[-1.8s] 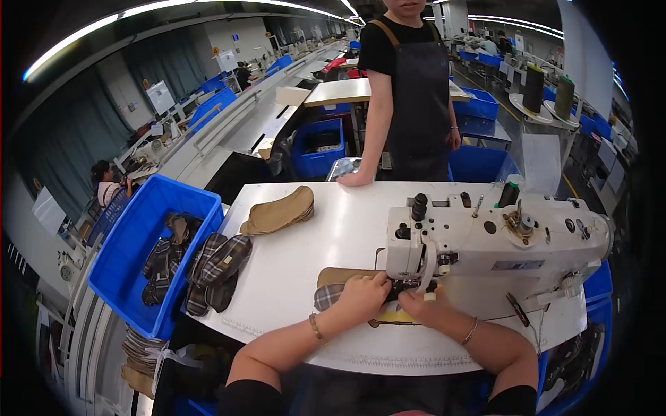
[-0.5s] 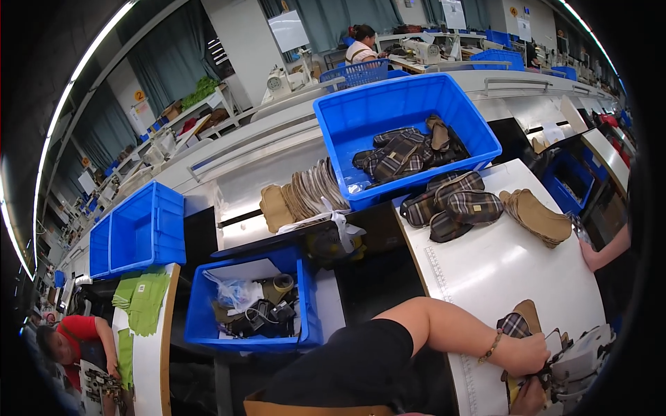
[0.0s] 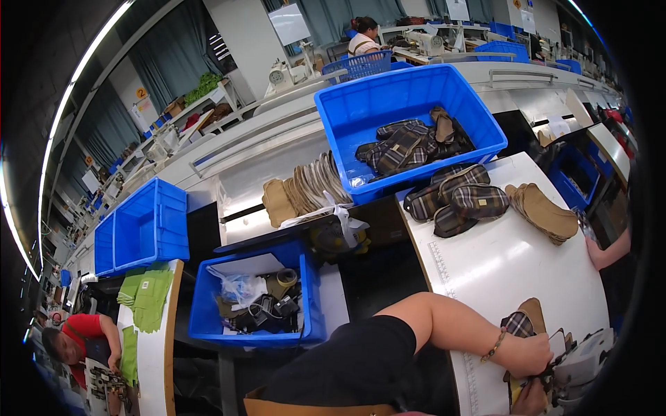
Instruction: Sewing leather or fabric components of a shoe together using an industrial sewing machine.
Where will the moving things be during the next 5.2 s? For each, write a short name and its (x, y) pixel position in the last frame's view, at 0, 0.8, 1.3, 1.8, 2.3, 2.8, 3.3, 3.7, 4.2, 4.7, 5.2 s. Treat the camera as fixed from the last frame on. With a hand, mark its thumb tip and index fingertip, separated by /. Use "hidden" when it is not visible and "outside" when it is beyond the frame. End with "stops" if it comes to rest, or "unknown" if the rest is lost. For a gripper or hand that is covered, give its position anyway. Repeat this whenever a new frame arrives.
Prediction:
plaid shoe upper with tan sole piece: (527, 331) (525, 335) (521, 322) (520, 324) (524, 322) (518, 322) (520, 320) (516, 319) (512, 315) (518, 317) (519, 321)
left hand: (522, 372)/(527, 364) (520, 379)/(526, 368) (518, 376)/(531, 360) (523, 362)/(532, 358) (529, 363)/(527, 352) (523, 363)/(530, 360) (523, 365)/(536, 359) (523, 367)/(534, 361) (522, 370)/(532, 364) (528, 370)/(542, 364) (532, 366)/(547, 359)
right hand: (527, 382)/(531, 381) (525, 386)/(528, 384) (521, 379)/(527, 373) (517, 377)/(523, 371) (500, 390)/(519, 373) (500, 393)/(516, 378) (501, 395)/(521, 378) (499, 393)/(517, 377) (496, 386)/(508, 376) (509, 386)/(513, 382) (512, 388)/(519, 380)

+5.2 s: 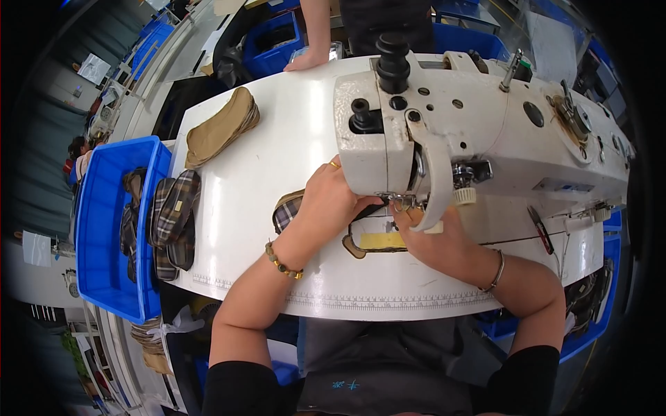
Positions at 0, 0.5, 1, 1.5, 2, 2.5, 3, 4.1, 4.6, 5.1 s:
plaid shoe upper with tan sole piece: (304, 210) (305, 214) (337, 239) (339, 241) (351, 256) (343, 254) (346, 254) (354, 258) (362, 262) (366, 255)
left hand: (378, 200)/(379, 177) (379, 200)/(380, 176) (370, 201)/(370, 191) (372, 206)/(373, 192) (377, 205)/(372, 190) (375, 201)/(371, 185) (381, 205)/(376, 178) (375, 199)/(370, 184) (363, 234)/(378, 217) (362, 224)/(377, 210)
right hand: (402, 224)/(395, 213) (404, 227)/(393, 210) (402, 227)/(387, 205) (398, 229)/(385, 210) (407, 235)/(396, 210) (398, 247)/(383, 224) (403, 244)/(386, 219) (392, 265)/(383, 247) (381, 311)/(386, 261) (378, 305)/(384, 258)

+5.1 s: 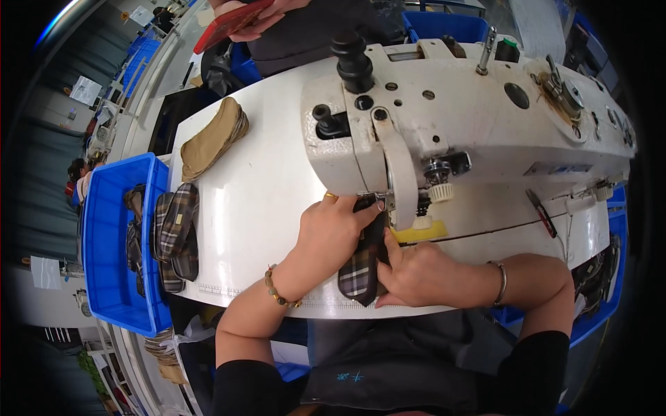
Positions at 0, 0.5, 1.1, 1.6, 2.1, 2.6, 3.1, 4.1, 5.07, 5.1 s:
plaid shoe upper with tan sole piece: (365, 253) (357, 230) (356, 238) (357, 235) (360, 226) (362, 200) (366, 207) (375, 204) (367, 184) (366, 184)
left hand: (359, 222)/(372, 207) (368, 291)/(384, 245) (366, 273)/(377, 245) (371, 273)/(386, 240) (373, 261)/(386, 235) (372, 227)/(376, 215) (376, 240)/(380, 228) (370, 230)/(375, 210) (379, 235)/(388, 221) (380, 236)/(389, 222)
right hand: (381, 302)/(384, 254) (398, 279)/(392, 255) (393, 292)/(397, 275) (394, 296)/(395, 277) (391, 282)/(394, 271) (390, 254)/(391, 241) (390, 230)/(402, 219) (392, 215)/(396, 207) (402, 238)/(404, 229) (402, 239)/(403, 229)

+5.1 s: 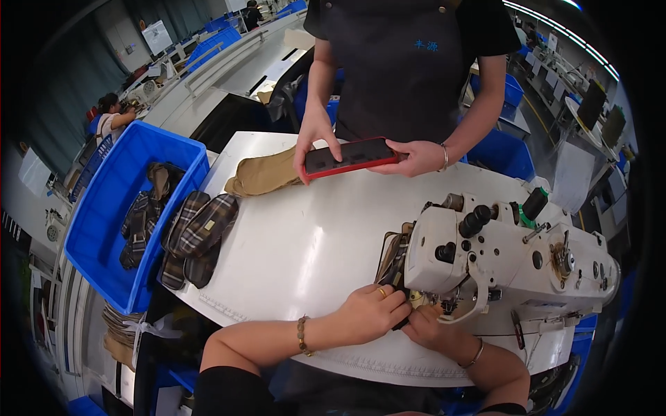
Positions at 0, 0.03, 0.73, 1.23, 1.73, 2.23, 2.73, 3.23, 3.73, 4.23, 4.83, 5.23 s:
plaid shoe upper with tan sole piece: (394, 270) (394, 270) (395, 271) (396, 272) (403, 275) (400, 270) (401, 273) (393, 273) (391, 268) (387, 297) stops
left hand: (391, 314)/(404, 305) (392, 315)/(404, 306) (391, 320)/(403, 310) (391, 322)/(402, 314) (399, 321)/(411, 312) (402, 315)/(408, 311) (408, 320)/(412, 308) (396, 321)/(406, 305) (398, 318)/(404, 306) (385, 312)/(392, 305) (382, 317)/(393, 307) (381, 324)/(396, 312)
right hand: (404, 321)/(408, 314) (404, 321)/(408, 314) (406, 324)/(406, 316) (406, 323)/(404, 316) (418, 331)/(416, 326) (416, 322)/(415, 317) (417, 316)/(415, 307) (407, 312)/(415, 317) (420, 312)/(420, 313) (401, 323)/(402, 312) (394, 339)/(399, 339) (395, 346)/(400, 345)

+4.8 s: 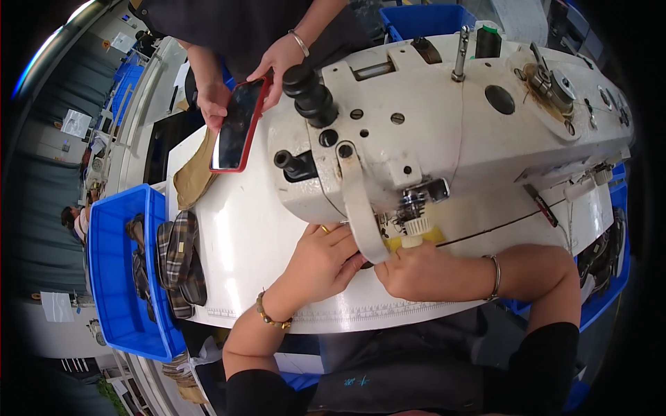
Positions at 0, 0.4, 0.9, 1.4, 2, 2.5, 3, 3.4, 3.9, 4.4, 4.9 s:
plaid shoe upper with tan sole piece: (360, 228) (359, 227) (353, 217) (355, 193) (353, 190) (355, 188) (358, 188) (368, 184) (362, 185) (360, 227) (364, 226)
left hand: (365, 254)/(372, 238) (371, 261)/(380, 242) (366, 258)/(377, 241) (374, 247)/(382, 234) (372, 243)/(383, 227) (375, 244)/(384, 229) (381, 243)/(386, 230) (390, 247)/(391, 229) (384, 244)/(386, 230) (363, 239)/(368, 226) (362, 250)/(369, 238)
right hand: (395, 271)/(401, 268) (401, 277)/(406, 275) (408, 272)/(403, 263) (404, 256)/(403, 250) (404, 256)/(398, 245) (410, 257)/(397, 242) (410, 255)/(403, 244) (420, 259)/(406, 243) (414, 256)/(405, 246) (396, 270)/(385, 249) (395, 273)/(381, 249)

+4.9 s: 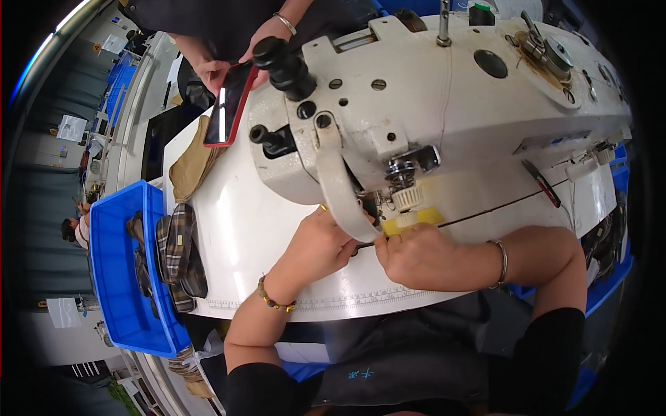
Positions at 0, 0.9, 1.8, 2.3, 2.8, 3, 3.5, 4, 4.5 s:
plaid shoe upper with tan sole piece: (362, 210) (352, 200) (358, 197) (350, 193) (354, 195) (360, 198) (362, 201) (365, 201) (360, 203)
left hand: (361, 234)/(367, 222) (360, 203)/(361, 189) (341, 205)/(324, 192) (362, 211)/(348, 204) (353, 208)/(355, 198) (357, 208)/(360, 199) (358, 209)/(358, 201) (364, 209)/(358, 204) (367, 212)/(363, 189)
right hand: (395, 258)/(380, 233) (392, 214)/(382, 204) (387, 202)/(385, 198) (388, 205)/(388, 201) (390, 202)/(391, 204) (389, 203)/(386, 203) (401, 228)/(381, 211) (404, 230)/(380, 211) (402, 235)/(378, 212)

